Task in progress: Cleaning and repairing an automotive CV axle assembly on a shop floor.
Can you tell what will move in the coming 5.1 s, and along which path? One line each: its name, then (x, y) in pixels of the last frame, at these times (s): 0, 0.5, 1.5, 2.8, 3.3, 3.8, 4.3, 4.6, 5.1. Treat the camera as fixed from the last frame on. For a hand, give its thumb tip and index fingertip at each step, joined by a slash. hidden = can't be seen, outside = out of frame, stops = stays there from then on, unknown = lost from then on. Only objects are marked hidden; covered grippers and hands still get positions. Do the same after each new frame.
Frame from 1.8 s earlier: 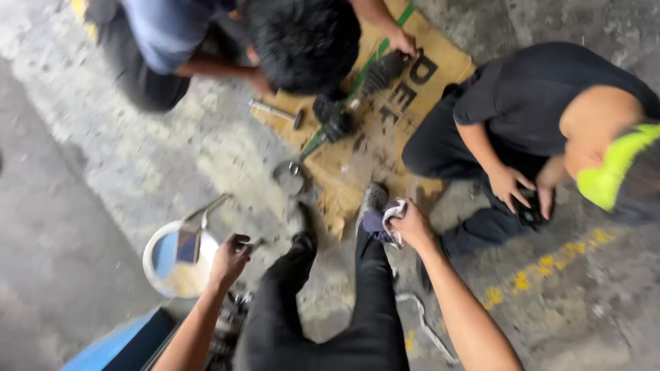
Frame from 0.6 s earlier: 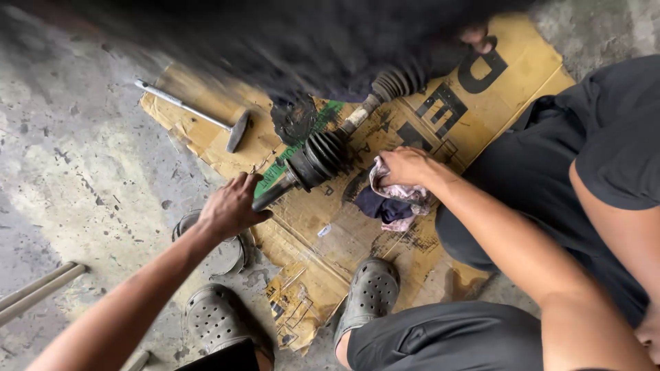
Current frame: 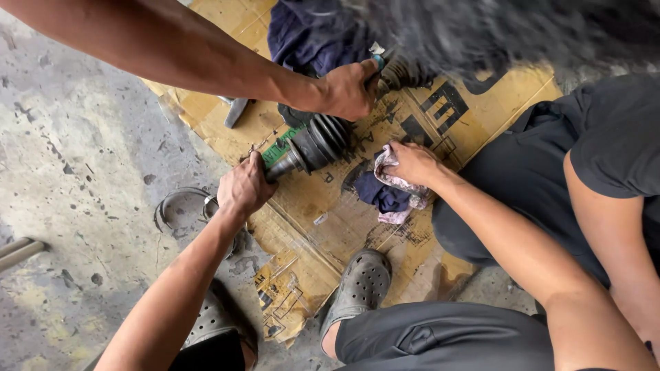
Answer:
right hand: (387, 172)/(396, 143) (382, 172)/(393, 140) (381, 173)/(392, 143) (384, 172)/(388, 146) (382, 171)/(396, 150) (387, 173)/(396, 148) (383, 173)/(392, 148) (388, 180)/(396, 161) (432, 98)/(453, 75)

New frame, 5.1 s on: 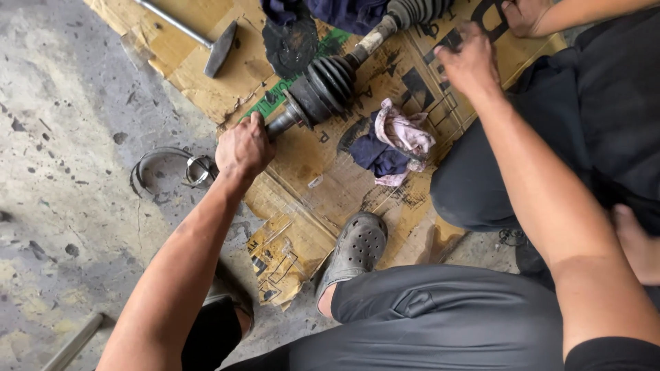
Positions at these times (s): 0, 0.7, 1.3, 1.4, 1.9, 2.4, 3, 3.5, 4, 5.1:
CV axle with black rubber boots: (353, 61) (351, 47) (349, 51) (348, 53) (347, 53) (344, 53) (343, 53) (346, 53) (347, 52) (350, 57)
left hand: (263, 135)/(256, 127) (271, 139)/(260, 128) (277, 146)/(258, 133) (278, 146)/(259, 134) (282, 144)/(260, 132) (281, 141)/(258, 132) (263, 137)/(267, 128) (285, 140)/(261, 133) (281, 141)/(261, 132) (282, 149)/(262, 139)
right hand: (440, 48)/(465, 21) (416, 33)/outside (406, 45)/outside (407, 44)/outside (410, 51)/(434, 29) (411, 56)/(431, 48) (416, 61)/(429, 29) (416, 65)/(429, 38) (414, 68)/(424, 42) (413, 77)/(422, 49)

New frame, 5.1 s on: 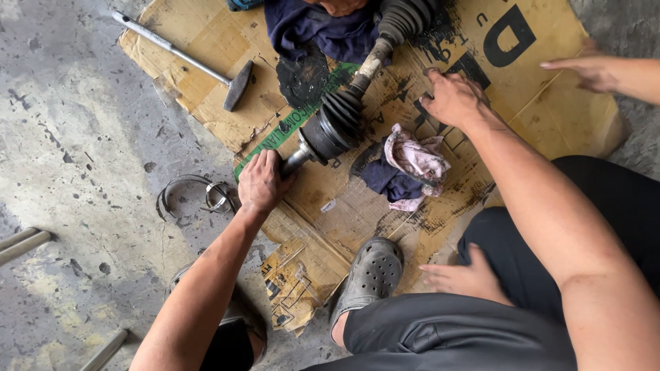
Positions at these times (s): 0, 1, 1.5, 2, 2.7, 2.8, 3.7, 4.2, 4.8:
CV axle with black rubber boots: (358, 86) (363, 102) (354, 101) (346, 102) (346, 90) (350, 89) (345, 87) stops
left hand: (294, 174)/(275, 164) (320, 191)/(294, 185) (330, 199)/(306, 197) (330, 197)/(311, 195) (346, 189)/(333, 196) (346, 189)/(333, 197) (345, 194)/(334, 201) (339, 187)/(327, 194) (338, 187)/(328, 193)
right hand: (424, 101)/(432, 74) (426, 110)/(436, 83) (429, 117)/(437, 88) (427, 114)/(438, 89) (356, 149)/(377, 123) (357, 147)/(379, 123) (359, 117)/(382, 86) (343, 133)/(352, 118) (342, 140)/(356, 122)

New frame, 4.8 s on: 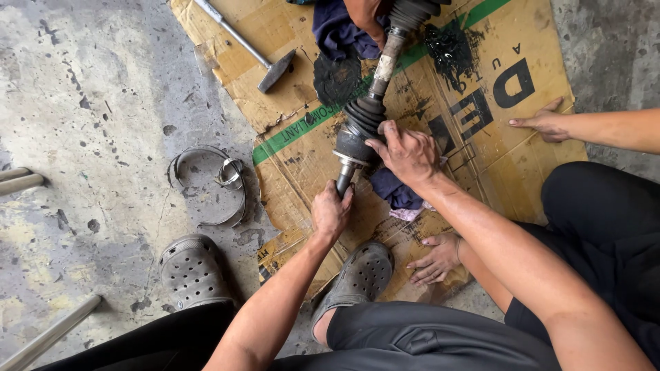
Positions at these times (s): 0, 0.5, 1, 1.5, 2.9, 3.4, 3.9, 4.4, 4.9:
CV axle with black rubber boots: (376, 93) (374, 93) (376, 96) (379, 94) (381, 93) (394, 98) stops
right hand: (369, 141)/(384, 128) (371, 145)/(388, 129) (427, 121)/(444, 115) (416, 148)/(433, 124) (412, 150)/(428, 124) (414, 151)/(428, 127) (440, 153)/(415, 145) (430, 152)/(416, 142) (439, 151)/(415, 147)

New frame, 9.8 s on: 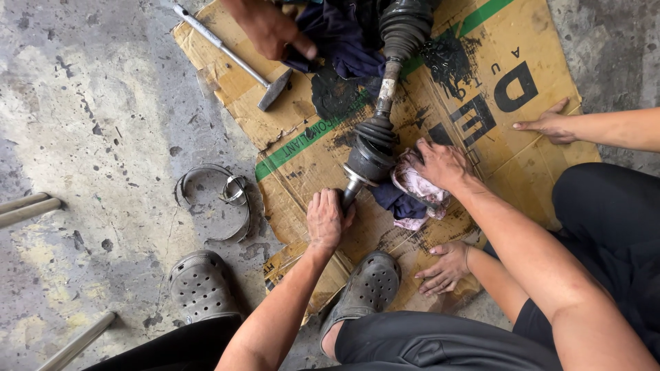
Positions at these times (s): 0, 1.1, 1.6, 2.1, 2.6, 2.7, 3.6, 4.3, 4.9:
left hand: (352, 206)/(339, 197) (221, 135)/(206, 113) (71, 110)/(49, 118) (70, 120)/(51, 129) (56, 117)/(43, 128) (61, 118)/(46, 127) (61, 115)/(46, 127) (65, 116)/(47, 126) (66, 115)/(49, 121)
right hand: (412, 160)/(422, 138) (414, 151)/(419, 128) (429, 153)/(434, 133) (434, 153)/(443, 134) (436, 155)/(443, 137) stops

